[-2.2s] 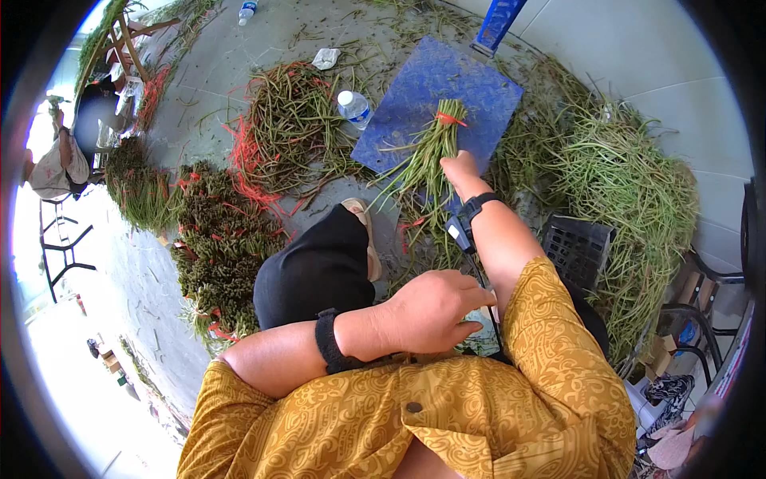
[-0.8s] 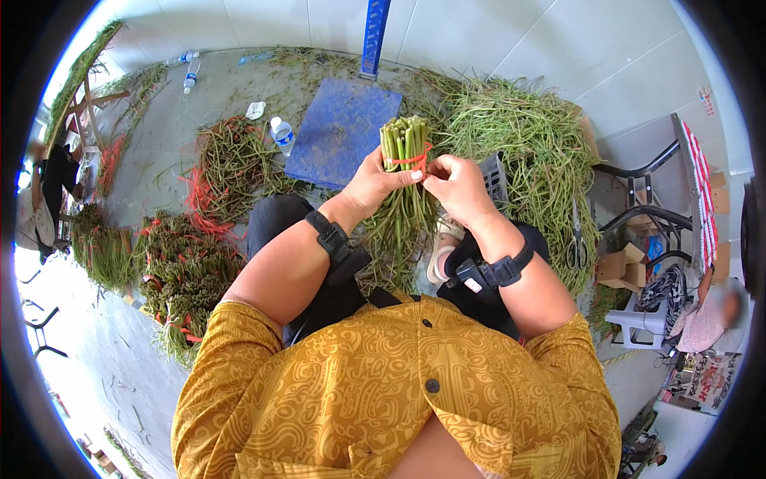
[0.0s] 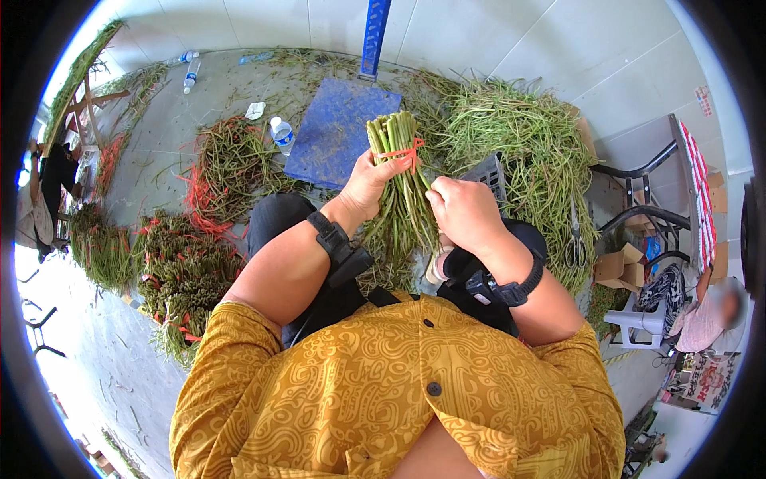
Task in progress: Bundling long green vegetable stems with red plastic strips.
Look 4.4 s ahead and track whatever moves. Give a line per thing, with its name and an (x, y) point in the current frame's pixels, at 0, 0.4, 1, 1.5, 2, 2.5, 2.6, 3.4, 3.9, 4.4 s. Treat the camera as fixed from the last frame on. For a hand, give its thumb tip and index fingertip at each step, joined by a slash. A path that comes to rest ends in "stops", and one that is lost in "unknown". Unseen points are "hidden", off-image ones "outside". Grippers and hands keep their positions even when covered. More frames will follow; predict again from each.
bundle of green vegetable stems: (400, 177) (393, 167) (396, 175) (379, 160) (383, 164) (373, 174) (368, 153) (340, 109) stops
red plastic strip: (402, 152) (384, 138) (396, 154) (370, 133) (380, 150) (368, 144) (366, 124) (352, 90) stops
small handful of loose green stems: (425, 182) (462, 212) (421, 167) (461, 246) hidden hidden hidden (385, 136) (372, 135) (384, 123)
left hand: (407, 159)/(411, 146) (386, 146)/(397, 138) (402, 162)/(406, 143) (374, 137)/(380, 131) (381, 157)/(387, 140) (360, 152)/(347, 127) (361, 154)/(350, 132) (373, 136)/(383, 140) (360, 136)/(362, 135) (365, 139)/(363, 127)
right hand: (430, 194)/(441, 199) (458, 224)/(454, 223) (421, 175)/(430, 173) (455, 249)/(456, 255) (387, 209)/(401, 172) (373, 178)/(377, 177) (365, 157)/(367, 156) (365, 142)/(356, 153) (353, 139)/(347, 153) (373, 128)/(374, 133)

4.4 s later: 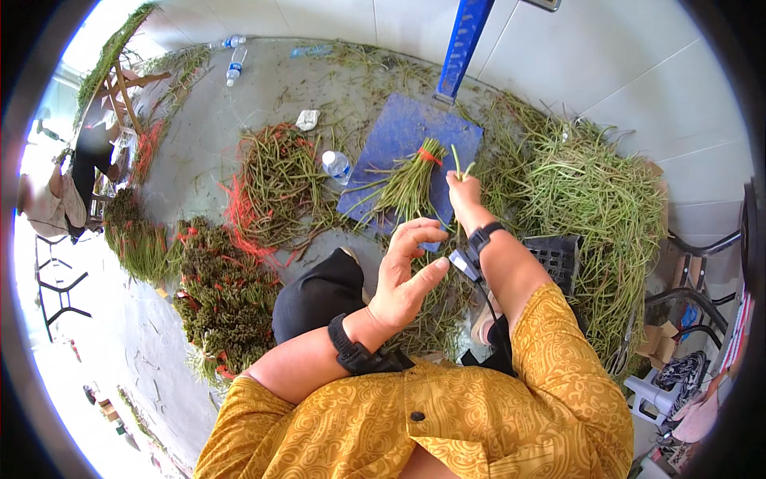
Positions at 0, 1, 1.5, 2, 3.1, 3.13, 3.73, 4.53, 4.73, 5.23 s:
bundle of green vegetable stems: (412, 177) (427, 194) (457, 297) (471, 321) (456, 296) (455, 297) (445, 294) (452, 298) (440, 285) (445, 292)
red plastic strip: (430, 157) (431, 163) (463, 269) (475, 289) (456, 249) (455, 249) (434, 236) (447, 239) (430, 224) (443, 238)
small handful of loose green stems: (460, 169) (460, 212) (517, 305) (506, 280) (462, 287) (461, 287) (565, 363) (491, 273) (497, 301) (542, 280)
left hand: (442, 265)/(441, 237) (412, 236)/(386, 201) (455, 268)/(455, 242) (472, 286)/(474, 244) (454, 245)/(462, 242) (454, 246)/(462, 242) (429, 243)/(450, 237) (445, 253)/(463, 238) (431, 242)/(447, 229) (439, 255)/(452, 237)
right hand: (445, 173)/(446, 177) (445, 225)/(440, 211) (494, 316)/(500, 292) (484, 291)/(486, 274) (479, 293)/(488, 286) (479, 295)/(487, 288) (558, 360)/(549, 353) (476, 288)/(482, 278) (501, 320)/(504, 310) (519, 301)/(527, 267)

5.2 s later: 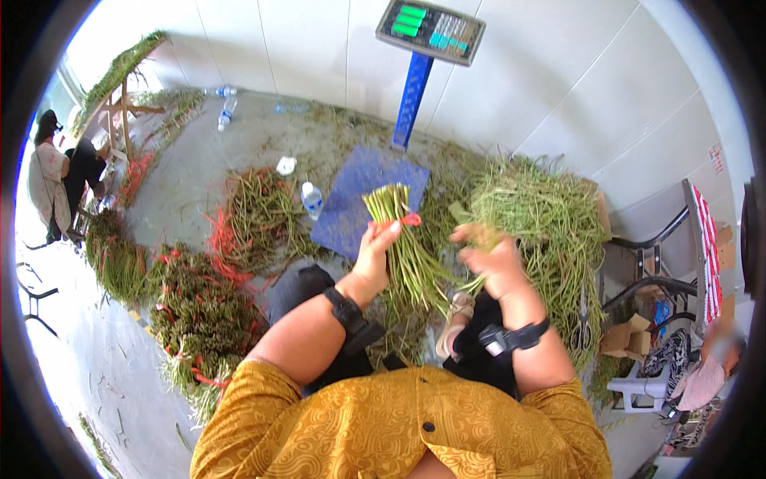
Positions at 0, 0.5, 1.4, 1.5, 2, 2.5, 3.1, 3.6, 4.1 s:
bundle of green vegetable stems: (403, 245) (401, 242) (382, 198) stops
red plastic strip: (400, 222) (398, 218) (397, 184) stops
small handful of loose green stems: (476, 236) (450, 231) (420, 225) (420, 224) (419, 231) (422, 206) (404, 197) (408, 198) (400, 210)
left hand: (397, 225)/(406, 218) (395, 229)/(375, 204) (411, 226)/(404, 209) (410, 225)/(403, 208) (412, 228)/(408, 217) (432, 280)/(432, 269) (432, 280)/(433, 265) (435, 279)/(438, 263) (437, 284)/(439, 268)
right hand: (462, 253)/(464, 230) (394, 253)/(395, 242) (410, 233)/(411, 240) (410, 234)/(412, 242) (409, 236)/(412, 245) (409, 211)/(410, 215) (395, 205)/(403, 211) (400, 209)/(405, 211) (395, 219)/(394, 218)

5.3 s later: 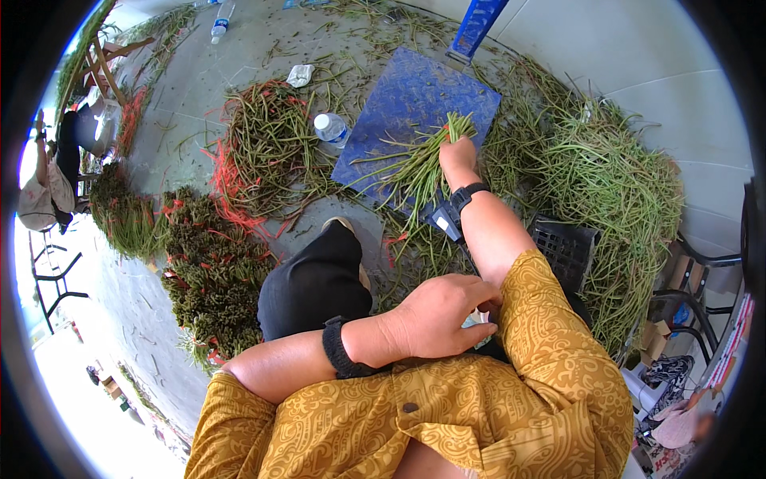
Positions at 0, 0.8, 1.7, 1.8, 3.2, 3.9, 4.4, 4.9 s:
small handful of loose green stems: (455, 131) (387, 194) (393, 213) (397, 212) (643, 320) hidden hidden hidden
left hand: (488, 330)/(497, 301) (480, 353)/(500, 322) (483, 371)/(507, 350) (485, 371)/(509, 349) (484, 341)/(491, 312) (478, 350)/(495, 329) (476, 361)/(483, 339) (475, 344)/(488, 316)
right hand: (447, 142)/(454, 140) (385, 211)/(386, 215) (385, 246)/(387, 242) (389, 241)/(392, 237) (630, 338)/(639, 331) (660, 287)/(667, 272) (448, 148)/(456, 149) (424, 154)/(448, 158)

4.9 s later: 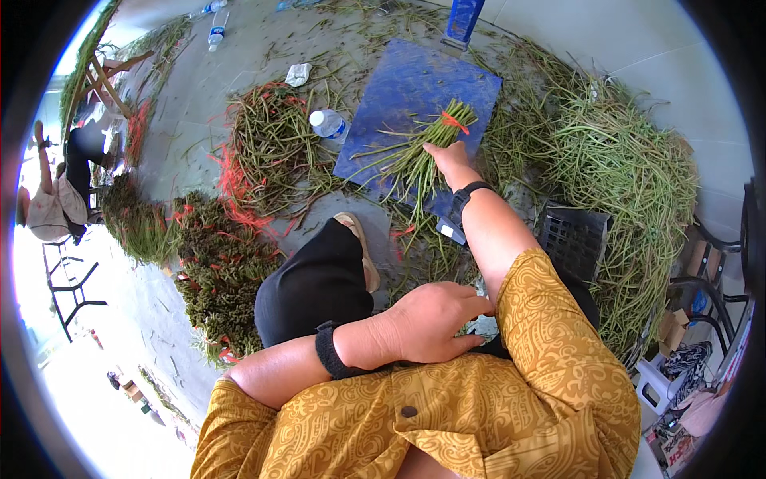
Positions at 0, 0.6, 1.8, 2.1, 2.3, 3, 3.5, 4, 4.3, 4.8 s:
bundle of green vegetable stems: (429, 147) (454, 150) (527, 407) (527, 413) (528, 405) (532, 416) (532, 436) (527, 419) (529, 416) (530, 409)
red plastic strip: (454, 121) (480, 121) (549, 406) (555, 405) (552, 398) (554, 410) (555, 427) (553, 411) (559, 407) (563, 408)
left hand: (476, 340)/(490, 310) (481, 277)/(474, 220) (514, 420)/(544, 386) (516, 420)/(541, 385) (518, 416)/(540, 380) (543, 419)/(563, 408) (551, 445)/(567, 436) (546, 410)/(555, 397) stops
right hand: (426, 145)/(452, 147) (460, 161)/(458, 153) (571, 429)/(583, 422) (544, 420)/(563, 410) (547, 410)/(563, 405) (556, 409)/(561, 403) (557, 417)/(563, 417) (559, 417)/(565, 416) (565, 415)/(568, 413) (580, 419)/(582, 415)

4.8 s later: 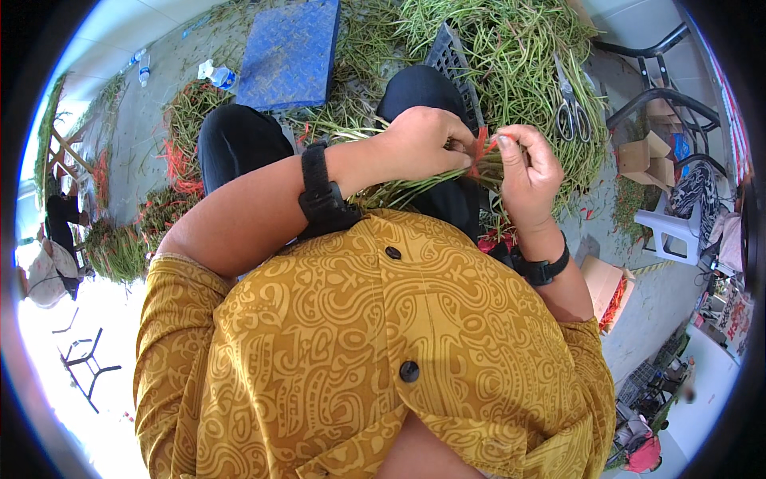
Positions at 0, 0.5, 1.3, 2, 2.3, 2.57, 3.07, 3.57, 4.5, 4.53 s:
bundle of green vegetable stems: (433, 168) (433, 169) (437, 153) (435, 155) (439, 153) (439, 157) (441, 154) (429, 154) stops
red plastic strip: (479, 148) (483, 144) (474, 134) (468, 148) (474, 137) (478, 135) hidden hidden (459, 138) (460, 138)
left hand: (463, 166)/(469, 149) (466, 164)/(467, 152) (464, 183)/(458, 178) (463, 163)/(467, 156) (473, 162)/(465, 156) (483, 159)/(467, 171) (489, 160)/(470, 174) (486, 164)/(467, 164) (465, 110)/(456, 129) (465, 113)/(455, 130)
right hand: (502, 137)/(503, 133) (511, 125)/(504, 118) (459, 74)/(459, 77) (452, 97)/(453, 98) (454, 90)/(455, 93) (453, 91)/(452, 96) (454, 88)/(451, 93) (473, 82)/(474, 88) (503, 80)/(499, 85) (506, 81)/(502, 85)

